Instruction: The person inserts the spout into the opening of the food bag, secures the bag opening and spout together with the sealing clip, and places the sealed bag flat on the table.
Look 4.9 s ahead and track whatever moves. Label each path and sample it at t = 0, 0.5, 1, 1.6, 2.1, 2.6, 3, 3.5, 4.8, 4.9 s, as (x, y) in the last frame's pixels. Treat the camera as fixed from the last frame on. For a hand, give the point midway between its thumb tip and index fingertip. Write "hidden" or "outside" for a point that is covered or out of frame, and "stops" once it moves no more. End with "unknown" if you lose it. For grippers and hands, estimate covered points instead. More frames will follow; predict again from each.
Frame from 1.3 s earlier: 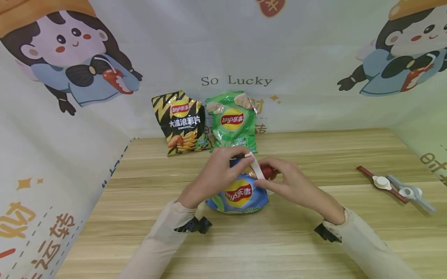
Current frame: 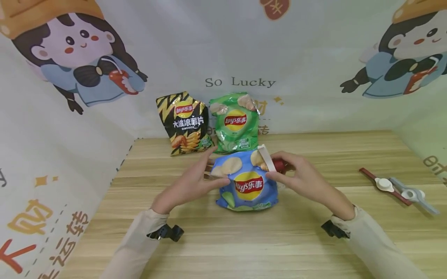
blue Lay's chip bag with white clip and red spout: (247, 181) (255, 175) (258, 174) (273, 165) (285, 142) (295, 131) (298, 128) stops
left hand: (219, 159) (231, 176) (231, 174) (244, 164) (258, 145) (271, 149) (281, 154) (271, 156) (219, 145) (217, 145)
right hand: (258, 166) (264, 160) (273, 171) (280, 180) (291, 158) (301, 145) (304, 142) (305, 143) (254, 139) (251, 141)

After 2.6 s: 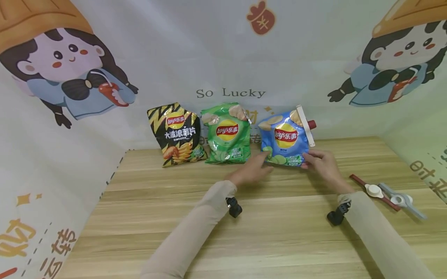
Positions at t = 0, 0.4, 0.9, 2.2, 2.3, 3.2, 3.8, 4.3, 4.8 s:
green Lay's chip bag: (227, 134) (227, 134) (227, 134) (227, 134) (227, 134) (228, 138) (230, 146) (234, 151) (240, 170)
left hand: (263, 157) (273, 161) (264, 164) (212, 154) (210, 154) (207, 156) (214, 162) (215, 163) (222, 176)
right hand: (292, 152) (296, 149) (297, 150) (246, 147) (243, 149) (244, 153) (243, 155) (246, 166) (256, 184)

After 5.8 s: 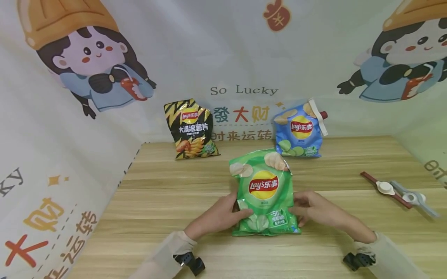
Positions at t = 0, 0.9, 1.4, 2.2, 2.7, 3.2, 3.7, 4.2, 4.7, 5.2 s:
dark red sealing clip: (386, 191) (376, 183) (371, 179) (357, 181) (324, 187) (293, 184) (284, 178) (286, 182) (287, 182) (290, 181)
white capped spout: (385, 187) (382, 185) (380, 184) (367, 185) (333, 187) (300, 182) (291, 171) (293, 176) (294, 176) (297, 174)
left hand: (245, 194) (235, 199) (246, 197) (281, 196) (288, 182) (268, 177) (259, 171) (261, 182) (262, 185) (263, 187)
right hand: (276, 201) (334, 175) (358, 177) (343, 182) (308, 184) (278, 179) (275, 172) (278, 176) (279, 175) (283, 174)

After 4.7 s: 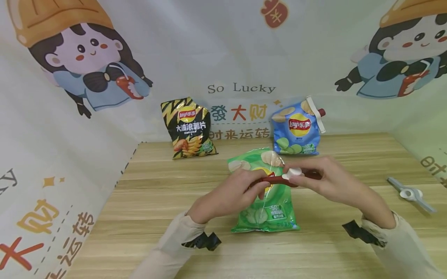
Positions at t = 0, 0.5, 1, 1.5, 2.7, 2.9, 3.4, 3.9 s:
dark red sealing clip: (286, 181) (289, 179) (287, 178) (286, 177) (283, 177) (282, 182) (281, 220) (284, 243)
white capped spout: (293, 174) (296, 172) (296, 172) (297, 172) (295, 172) (293, 173) (295, 166) (299, 160)
left hand: (260, 184) (262, 186) (262, 180) (261, 178) (260, 168) (260, 169) (261, 200) (257, 226)
right hand: (278, 173) (281, 172) (281, 173) (281, 173) (283, 173) (283, 171) (286, 163) (290, 159)

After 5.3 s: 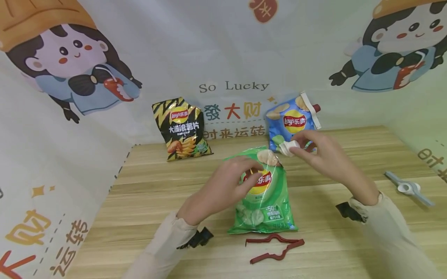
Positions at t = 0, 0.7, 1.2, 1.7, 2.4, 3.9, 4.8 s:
green Lay's chip bag: (260, 191) (259, 191) (258, 187) (256, 181) (251, 179) (247, 192) (243, 194)
white capped spout: (289, 147) (289, 147) (289, 147) (287, 145) (276, 154) (271, 162) (267, 161)
left hand: (253, 171) (247, 146) (247, 146) (246, 142) (251, 149) (260, 168) (254, 168)
right hand: (280, 146) (280, 145) (281, 145) (281, 143) (269, 152) (263, 160) (280, 168)

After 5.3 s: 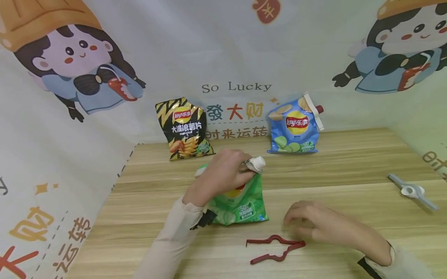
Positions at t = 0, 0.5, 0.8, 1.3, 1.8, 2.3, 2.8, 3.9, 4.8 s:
dark red sealing clip: (277, 248) (285, 244) (286, 234) (290, 222) (296, 204) (298, 194) (279, 179) (259, 169) (258, 171)
white capped spout: (257, 164) (256, 164) (256, 164) (255, 163) (255, 164) (255, 164) (255, 163) (265, 168) (266, 171)
right hand: (277, 222) (280, 242) (283, 233) (288, 218) (294, 203) (296, 194) (280, 185) (258, 173) (255, 171)

